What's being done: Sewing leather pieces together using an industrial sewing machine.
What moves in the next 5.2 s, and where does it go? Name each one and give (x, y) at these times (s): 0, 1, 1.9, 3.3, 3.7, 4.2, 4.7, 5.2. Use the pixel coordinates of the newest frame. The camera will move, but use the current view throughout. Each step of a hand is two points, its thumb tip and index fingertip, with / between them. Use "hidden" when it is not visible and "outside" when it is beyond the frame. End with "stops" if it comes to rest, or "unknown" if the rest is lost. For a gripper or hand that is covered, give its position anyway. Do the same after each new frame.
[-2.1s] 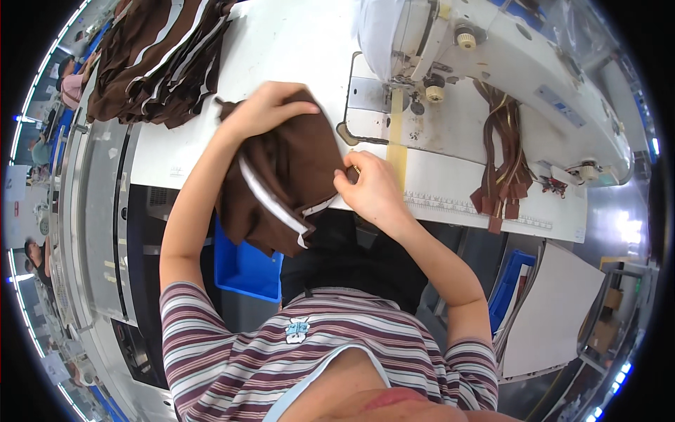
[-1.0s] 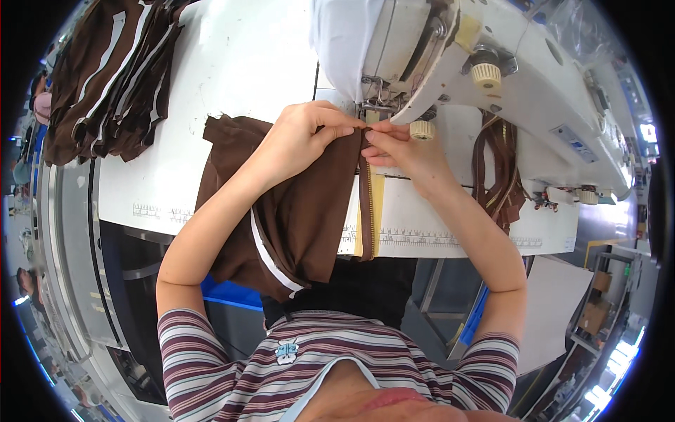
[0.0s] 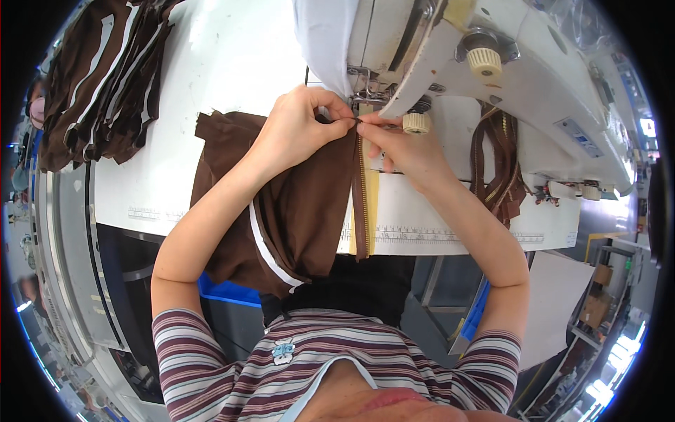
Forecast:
brown fabric panel with white strips: (285, 206) (287, 192) (274, 195) (273, 171) (271, 141) (262, 104) (251, 80) (253, 83)
brown zipper with gold teeth: (361, 195) (353, 192) (348, 194) (361, 192) (354, 194) (353, 175) (350, 162) (352, 166)
left hand: (346, 125)/(345, 120) (340, 99)/(340, 82) (323, 107)/(323, 92) (317, 268)/(332, 252) (320, 236)/(333, 218) (327, 182)/(338, 167) (329, 144)/(336, 136) (331, 145)/(340, 137)
right hand: (362, 131)/(362, 126) (381, 144)/(375, 121) (423, 174)/(414, 150) (373, 261)/(360, 248) (369, 235)/(361, 221) (375, 184)/(367, 173) (358, 207)/(357, 175) (369, 196)/(363, 180)

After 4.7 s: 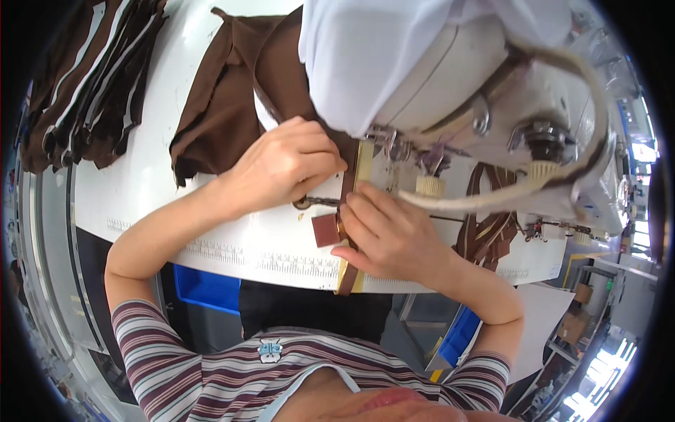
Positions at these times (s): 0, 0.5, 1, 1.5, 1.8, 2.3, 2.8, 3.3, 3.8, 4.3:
brown fabric panel with white strips: (248, 93) (250, 97) (250, 64) (243, 61) (247, 48) (253, 41) (260, 16) (274, 38) (215, 157) (239, 193)
brown zipper with gold teeth: (347, 195) (349, 199) (359, 186) (353, 205) (377, 217) (360, 201) (364, 190) (352, 189) (351, 233) (353, 223)
left hand: (327, 174)/(335, 166) (329, 175)/(339, 167) (328, 143)/(336, 139) (323, 173)/(328, 158) (317, 138)/(332, 137) (307, 122)/(335, 115) (323, 55)/(326, 48) outside (260, 258)/(273, 238) (332, 165)/(333, 156)
right hand: (351, 241)/(353, 209) (364, 230)/(359, 215) (376, 201)/(365, 182) (364, 192)/(373, 177) (365, 182)/(364, 167) (354, 195)/(352, 159) (358, 197)/(367, 153) (350, 236)/(341, 218) (335, 201)/(314, 180) (356, 199)/(341, 184)

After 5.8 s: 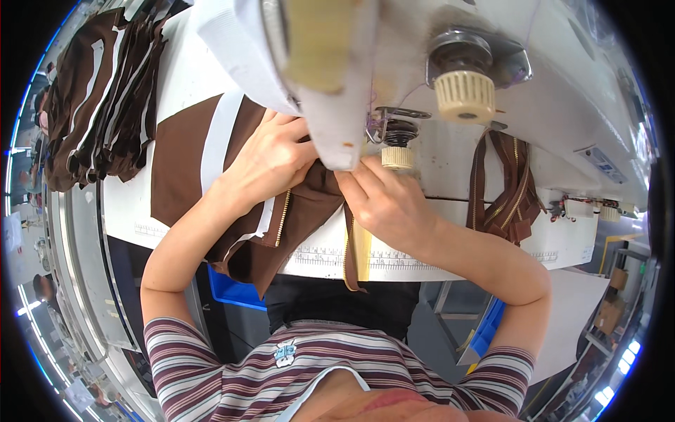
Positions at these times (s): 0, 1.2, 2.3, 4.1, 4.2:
brown fabric panel with white strips: (248, 190) (250, 172) (252, 176) (239, 69) (238, 72)
brown zipper with gold teeth: (349, 222) (357, 201) (351, 212) (349, 127) (348, 133)
left hand: (307, 157)/(323, 145) (317, 133)/(340, 126) (312, 303)/(324, 289) (328, 144)/(336, 135) (331, 149)/(340, 140)
right hand: (362, 194)/(348, 173) (439, 121)/(444, 107) (362, 303)/(352, 294) (382, 162)/(367, 148) (392, 155)/(377, 146)

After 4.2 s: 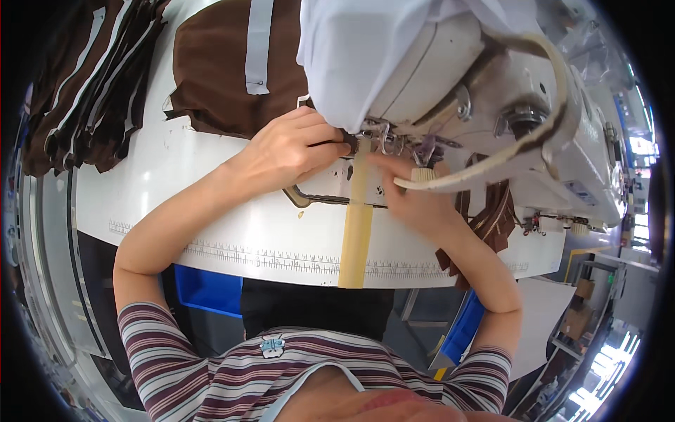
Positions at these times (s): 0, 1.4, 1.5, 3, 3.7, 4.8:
brown fabric panel with white strips: (243, 65) (224, 126) (221, 130) (210, 271) stops
brown zipper with gold teeth: (350, 142) (289, 141) (285, 143) hidden hidden hidden
brown zipper with gold teeth: hidden hidden hidden (481, 200) (385, 205) (300, 316)
left hand: (331, 156)/(342, 148) (249, 193)/(251, 186) (243, 197)/(246, 192) (339, 254)/(368, 242) (372, 214)/(373, 219) (267, 354)/(262, 362)
right hand: (386, 167)/(372, 157) (268, 183)/(267, 170) (259, 189)/(261, 178) (491, 194)/(483, 192) (473, 122)/(472, 106) (325, 313)/(325, 302)

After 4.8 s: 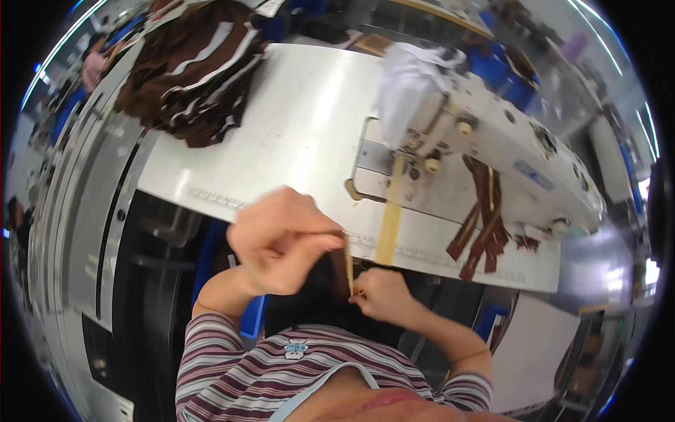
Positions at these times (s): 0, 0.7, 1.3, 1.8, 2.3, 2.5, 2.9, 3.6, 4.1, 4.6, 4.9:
brown fabric panel with white strips: (185, 58) (179, 65) (188, 74) (326, 256) (279, 194) (290, 178) (285, 218) (300, 225) (300, 224) (305, 223) (305, 219)
brown zipper with gold teeth: (346, 269) (336, 284) (283, 234) (332, 232) (389, 228) (368, 265) (374, 236) (372, 228) stops
left hand: (346, 234)/(346, 229) (143, 61)/(146, 50) (220, 98)/(231, 82) (275, 242)/(288, 168) (308, 115)/(323, 107) (353, 147)/(354, 136) (345, 170)/(352, 159) (374, 173)/(377, 168) (376, 174)/(378, 170) (375, 171)/(372, 166) (371, 162)/(376, 151)
right hand: (353, 299)/(354, 291) (338, 275)/(331, 270) (264, 128)/(265, 112) (341, 217)/(336, 229) (379, 193)/(368, 191) (368, 252)/(352, 237) (380, 211)/(383, 206) (385, 181)/(383, 183) (382, 182)/(382, 183) (386, 205)/(383, 186) (391, 198)/(386, 179)

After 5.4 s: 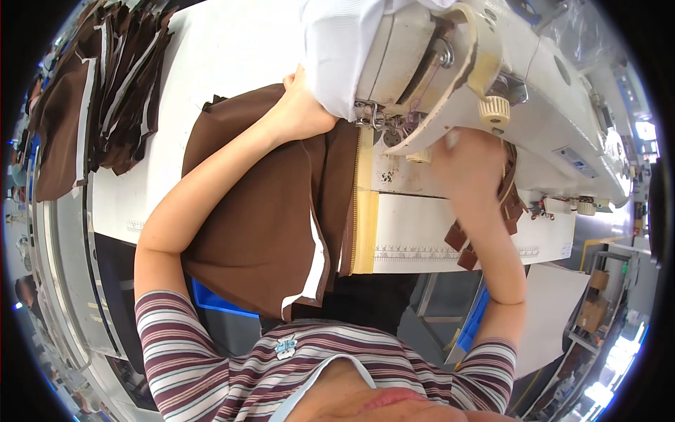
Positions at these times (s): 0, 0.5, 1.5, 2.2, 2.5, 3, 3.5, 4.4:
brown fabric panel with white strips: (269, 200) (265, 186) (252, 117) (267, 172) (263, 151) (259, 112) (248, 83) (244, 68)
brown zipper with gold teeth: (350, 211) (351, 206) (354, 209) (359, 202) (352, 214) (353, 198) (357, 185) (358, 185)
left hand: (334, 111)/(350, 95) (300, 302)/(295, 290) (220, 122)/(221, 116) (318, 275)/(327, 265) (324, 246)/(333, 237) (335, 195)/(337, 187) (336, 146)/(337, 142) (324, 133)/(338, 126)
right hand: (420, 136)/(429, 127) (356, 271)/(346, 261) (365, 274)/(357, 268) (364, 270)/(359, 259) (369, 251)/(364, 237) (375, 220)/(363, 204) (371, 192)/(367, 173) (381, 168)/(384, 154)

